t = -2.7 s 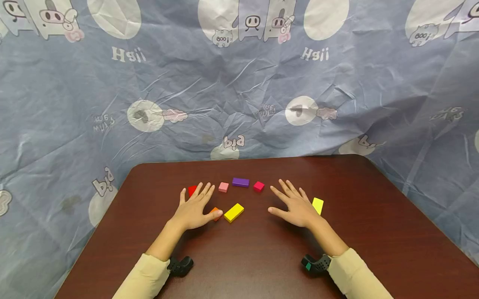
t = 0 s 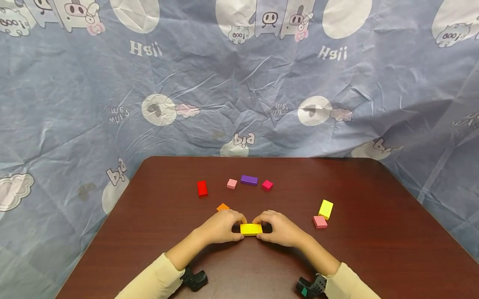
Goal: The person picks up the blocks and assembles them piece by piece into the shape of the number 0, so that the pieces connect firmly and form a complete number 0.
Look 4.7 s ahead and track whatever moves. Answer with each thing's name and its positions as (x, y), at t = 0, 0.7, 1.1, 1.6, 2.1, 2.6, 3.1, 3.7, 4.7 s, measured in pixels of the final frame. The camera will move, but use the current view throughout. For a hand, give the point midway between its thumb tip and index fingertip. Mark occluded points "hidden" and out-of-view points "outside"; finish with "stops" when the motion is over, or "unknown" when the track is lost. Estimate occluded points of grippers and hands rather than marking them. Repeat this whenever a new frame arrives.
pink square block: (320, 222) (320, 222) (320, 222) (320, 222) (320, 221) (320, 222) (307, 218) (286, 218) (267, 223)
right hand: (260, 231) (261, 236) (268, 232) (311, 218) (323, 220) (323, 223) (311, 220) (290, 220) (270, 226)

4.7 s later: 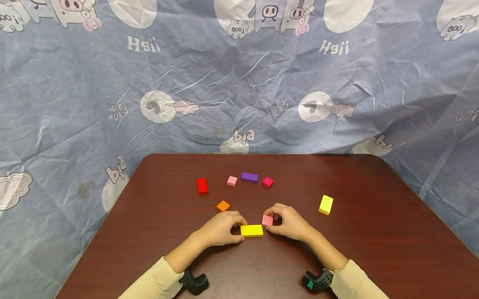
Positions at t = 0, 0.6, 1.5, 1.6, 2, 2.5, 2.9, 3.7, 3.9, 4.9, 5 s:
orange square block: (223, 206) (223, 206) (223, 206) (223, 206) (223, 206) (224, 207) (227, 211) (233, 221) (234, 222) (237, 226) (237, 225)
left hand: (250, 234) (250, 234) (250, 234) (251, 234) (241, 215) (229, 208) (230, 212) (237, 224) (237, 226) (251, 230) (251, 231)

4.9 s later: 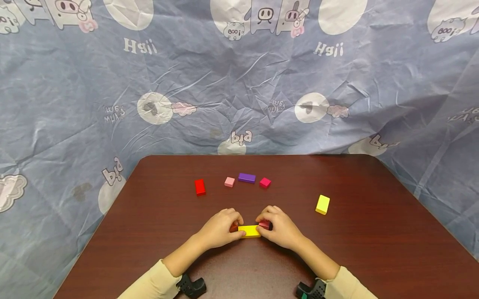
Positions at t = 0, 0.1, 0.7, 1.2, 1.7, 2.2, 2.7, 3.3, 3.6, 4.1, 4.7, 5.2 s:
light yellow rectangular block: (323, 204) (323, 204) (323, 204) (322, 204) (322, 204) (322, 203) (311, 201) (288, 199) (282, 201) (268, 203) (264, 205) (263, 206)
right hand: (262, 227) (262, 227) (267, 221) (306, 201) (327, 199) (326, 203) (315, 200) (292, 200) (285, 201) (272, 203) (269, 203) (267, 205)

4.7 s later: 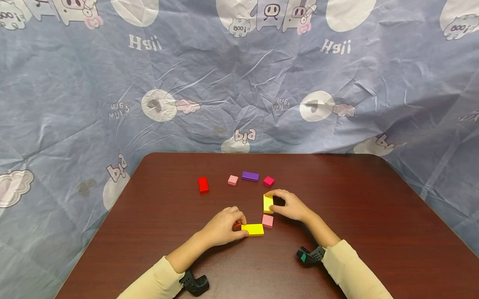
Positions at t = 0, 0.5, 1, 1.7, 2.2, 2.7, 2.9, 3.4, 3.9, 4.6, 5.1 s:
red rectangular block: (204, 185) (204, 185) (204, 185) (204, 185) (204, 185) (204, 185) (204, 185) (204, 185) (203, 185) (217, 192) (229, 200)
right hand: (273, 202) (271, 204) (270, 205) (271, 206) (271, 212) stops

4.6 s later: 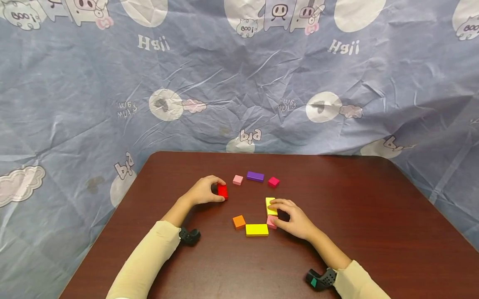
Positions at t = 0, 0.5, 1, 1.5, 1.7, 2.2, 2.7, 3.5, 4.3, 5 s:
red rectangular block: (222, 192) (234, 200) (237, 204) stops
magenta square block: (274, 182) (274, 182) (274, 182) (274, 182) (274, 182) (274, 182) (274, 182) (274, 182) (272, 183) (265, 191)
left hand: (229, 193) (240, 201) (244, 206) (244, 205) (244, 206) (245, 207) (248, 216) stops
right hand: (275, 214) (275, 214) (275, 214) (275, 214) (275, 214) (275, 214) (275, 215) (281, 182) (275, 183) (269, 190)

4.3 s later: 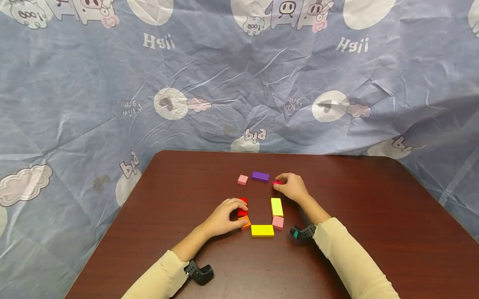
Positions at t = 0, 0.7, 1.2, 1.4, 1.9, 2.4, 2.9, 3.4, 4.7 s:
magenta square block: (278, 184) (271, 191) stops
light pink square block: (242, 179) (242, 179) (242, 179) (242, 179) (242, 179) (242, 179) (242, 179) (243, 179) (246, 194)
left hand: (253, 217) (252, 217) (252, 217) (252, 217) (252, 217) (252, 214) (246, 182) (248, 178) (250, 192)
right hand: (281, 183) (274, 190) (275, 191) (275, 191) (280, 195) stops

